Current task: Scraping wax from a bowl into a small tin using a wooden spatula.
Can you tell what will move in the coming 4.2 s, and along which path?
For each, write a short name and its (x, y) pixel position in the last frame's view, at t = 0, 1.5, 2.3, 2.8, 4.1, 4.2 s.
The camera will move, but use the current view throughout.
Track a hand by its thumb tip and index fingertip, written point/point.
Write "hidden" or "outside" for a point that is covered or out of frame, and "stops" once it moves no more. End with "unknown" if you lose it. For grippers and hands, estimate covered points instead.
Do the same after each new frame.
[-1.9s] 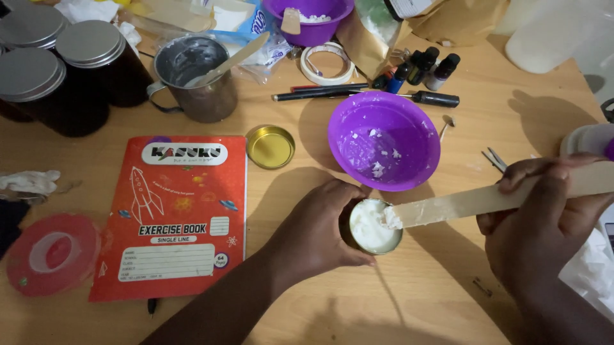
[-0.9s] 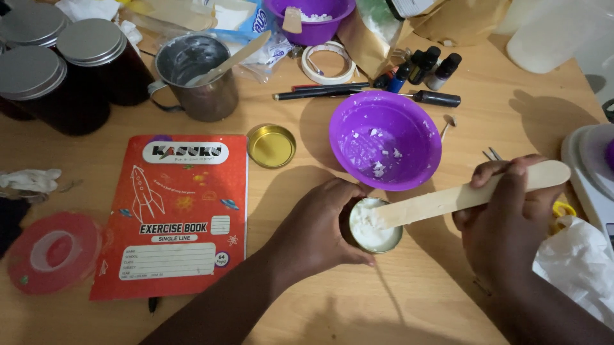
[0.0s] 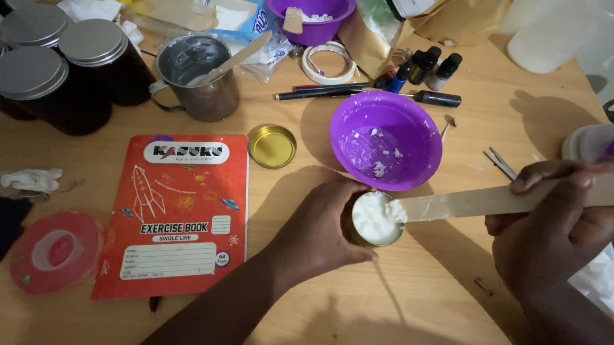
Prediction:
wooden spatula: (508, 199) (491, 188) (486, 187) (473, 188) (453, 197) (456, 195)
right hand: (585, 172)/(535, 198) (542, 157)/(538, 159) (533, 145)/(535, 149) (512, 150)/(512, 153) (492, 163)/(490, 164) (494, 163)/(490, 166)

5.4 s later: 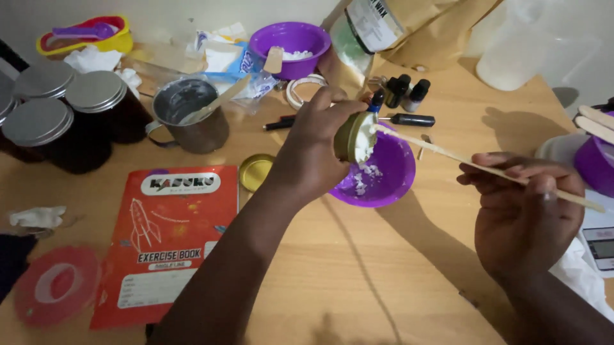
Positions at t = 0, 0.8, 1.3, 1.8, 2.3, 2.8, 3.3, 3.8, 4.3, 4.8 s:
small gold tin of white wax: (356, 137) (361, 139) (372, 143) (357, 131) (348, 128) (407, 286) (381, 272) stops
wooden spatula: (489, 171) (472, 181) (455, 186) (474, 170) (478, 164) (467, 171) (448, 177) (427, 189) (422, 188) (457, 160)
wooden spatula: (274, 59) (274, 59) (274, 59) (274, 59) (274, 59) (274, 59) (274, 59) (274, 59) (275, 56) (329, 117)
left hand: (351, 162)/(364, 107) (320, 150)/(372, 116) (324, 141)/(376, 123) (314, 140)/(367, 107) (324, 153)/(345, 115) (395, 316)/(398, 273) (380, 264)/(371, 217) (311, 146)/(308, 147) (286, 73)/(273, 84) (316, 156)/(335, 154)
right hand: (541, 181)/(517, 181) (505, 200)/(506, 190) (484, 203)/(480, 191) (518, 166)/(498, 176) (528, 154)/(492, 155) (512, 172)/(471, 172) (488, 181)/(455, 176) (448, 199)/(428, 192) (444, 205)/(422, 193) (494, 158)/(461, 155)

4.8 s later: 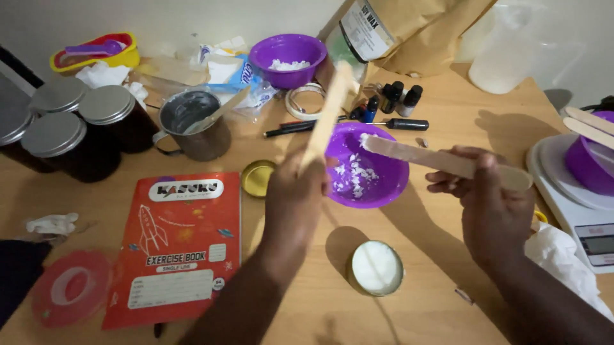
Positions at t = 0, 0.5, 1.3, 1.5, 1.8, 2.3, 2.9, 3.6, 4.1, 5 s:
wooden spatula: (446, 162) (441, 159) (443, 162) (448, 159) (438, 166) (446, 169) (420, 197) (450, 155) (450, 158) (475, 165)
wooden spatula: (324, 125) (356, 170) (356, 175) (349, 183) (330, 168) (333, 176) (308, 168) (301, 173) (314, 175) (304, 162)
left hand: (314, 161)/(331, 159) (344, 202)/(342, 227) (347, 213)/(346, 233) (346, 225)/(344, 229) (326, 195)/(323, 219) (332, 204)/(327, 218) (290, 175)/(294, 193) (283, 183)/(271, 205) (303, 183)/(297, 207) (290, 168)/(265, 157)
right hand: (480, 159)/(450, 157) (484, 155)/(462, 153) (478, 159)/(460, 156) (483, 160)/(465, 155) (467, 163)/(442, 161) (459, 185)/(460, 181) (438, 212)/(434, 218) (451, 177)/(452, 157) (480, 151)/(459, 158) (518, 138)/(504, 152)

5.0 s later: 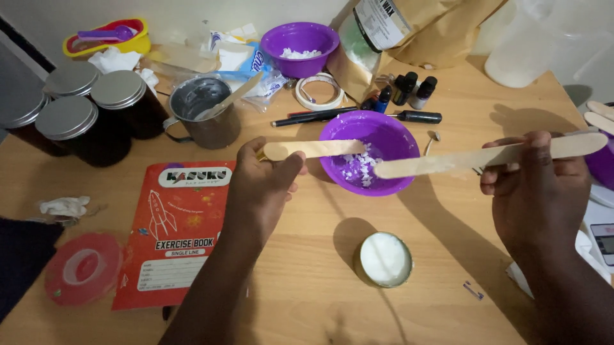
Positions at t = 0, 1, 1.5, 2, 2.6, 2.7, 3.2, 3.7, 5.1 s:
small gold tin of white wax: (385, 259) (387, 260) (376, 230) (376, 228) (379, 233) stops
wooden spatula: (490, 156) (465, 174) (470, 177) (476, 182) (488, 190) (486, 191) (485, 187) (484, 182) (451, 189)
left hand: (300, 155)/(275, 144) (376, 299)/(386, 241) (377, 272)/(369, 200) (381, 267)/(384, 207) (382, 272)/(379, 215) (381, 272)/(380, 217) (381, 272)/(380, 213) (381, 274)/(381, 217) (381, 273)/(380, 219)
right hand: (537, 128)/(521, 143) (507, 136)/(492, 155) (533, 132)/(499, 159) (533, 139)/(492, 152) (550, 153)/(535, 148) (545, 157)/(531, 153) (532, 150)/(518, 156) (519, 146)/(509, 156) (486, 151)/(479, 159)

